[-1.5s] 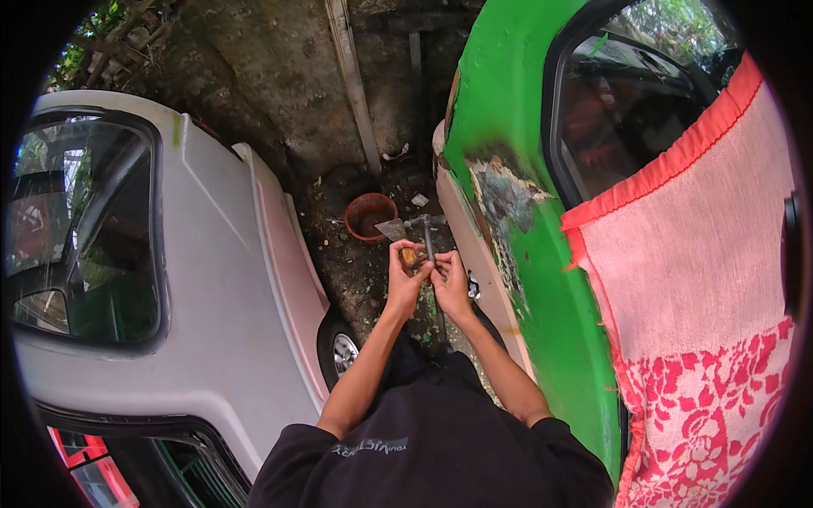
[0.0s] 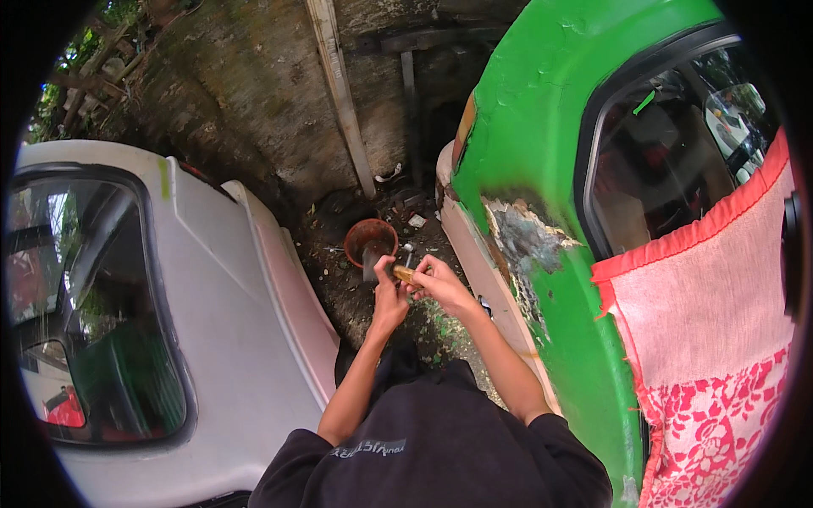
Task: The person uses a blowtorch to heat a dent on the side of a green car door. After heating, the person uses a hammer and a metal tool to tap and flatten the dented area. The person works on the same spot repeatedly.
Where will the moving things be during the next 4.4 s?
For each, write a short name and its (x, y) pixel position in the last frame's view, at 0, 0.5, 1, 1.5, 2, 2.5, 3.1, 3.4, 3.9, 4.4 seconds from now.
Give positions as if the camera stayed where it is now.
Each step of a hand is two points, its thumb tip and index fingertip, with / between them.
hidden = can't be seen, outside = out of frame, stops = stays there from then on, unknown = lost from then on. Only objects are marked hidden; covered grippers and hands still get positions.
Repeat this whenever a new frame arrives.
wooden-handled metal scraper: (390, 269) (419, 238) (506, 276) (517, 252) (524, 268) (518, 258) (521, 257) (519, 257) (519, 253) (521, 263)
small hammer with metal handle: (405, 264) (394, 281) (415, 304) (418, 306) (412, 294) (415, 287) (413, 286) (407, 286) stops
left hand: (403, 285)/(391, 256) (391, 293)/(378, 264) (424, 283)/(430, 267) (427, 285)/(435, 283) (420, 275)/(427, 271) (425, 269)/(432, 264) stops
right hand: (411, 274)/(415, 273) (433, 272)/(435, 267) (500, 296)/(509, 287) (515, 268)/(517, 269) stops

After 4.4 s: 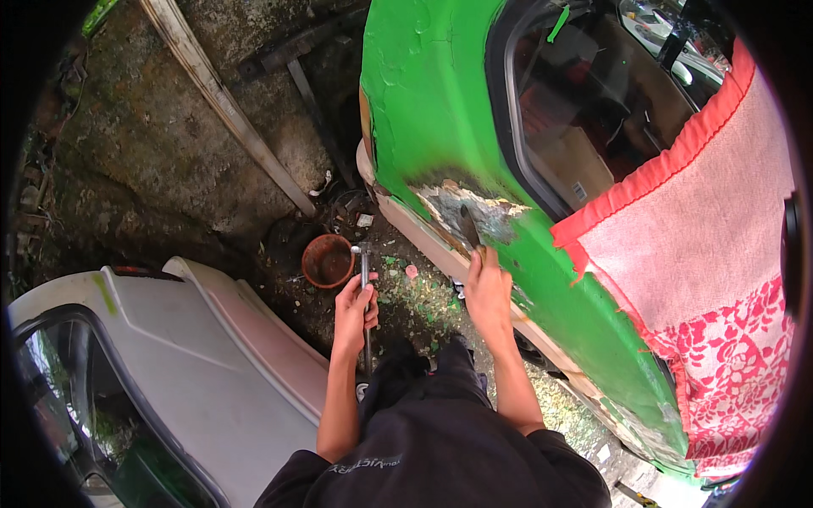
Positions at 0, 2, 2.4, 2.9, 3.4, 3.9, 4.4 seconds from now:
wooden-handled metal scraper: (474, 241) (458, 231) (479, 248) (471, 244) (466, 240) (476, 251) (475, 246)
small hammer with metal handle: (366, 306) (363, 289) (353, 268) (353, 260) (351, 260) (351, 257) (349, 265)
left hand: (372, 286)/(376, 275) (370, 272)/(378, 263) (363, 250)/(372, 243) (364, 243)/(373, 236) (362, 240)/(372, 232) (362, 240)/(372, 234) (363, 248)/(373, 243)
right hand: (473, 252)/(476, 252) (469, 241)/(460, 264) (481, 253)/(470, 277) (478, 254)/(468, 276) (475, 249)/(467, 260) (476, 262)/(467, 277) (476, 258)/(466, 275)

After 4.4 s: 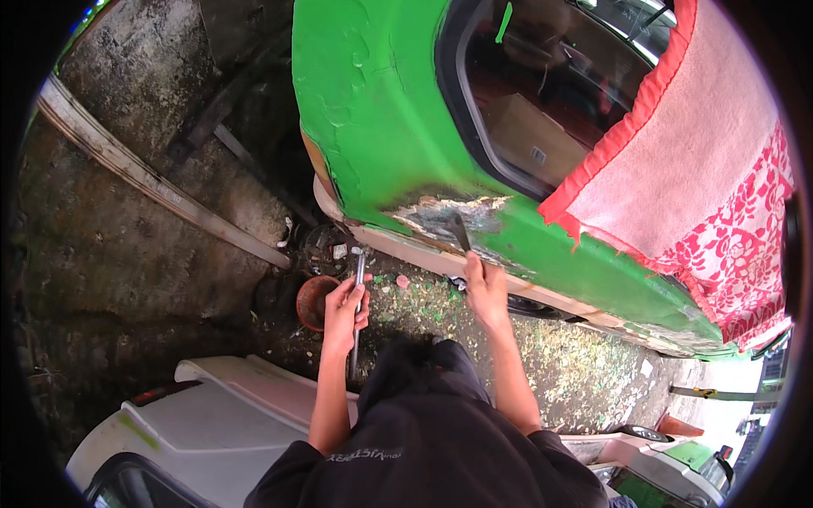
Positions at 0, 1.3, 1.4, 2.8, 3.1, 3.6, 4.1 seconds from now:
wooden-handled metal scraper: (465, 245) (450, 241) (456, 244) (461, 245) (462, 245) (453, 244) (448, 244)

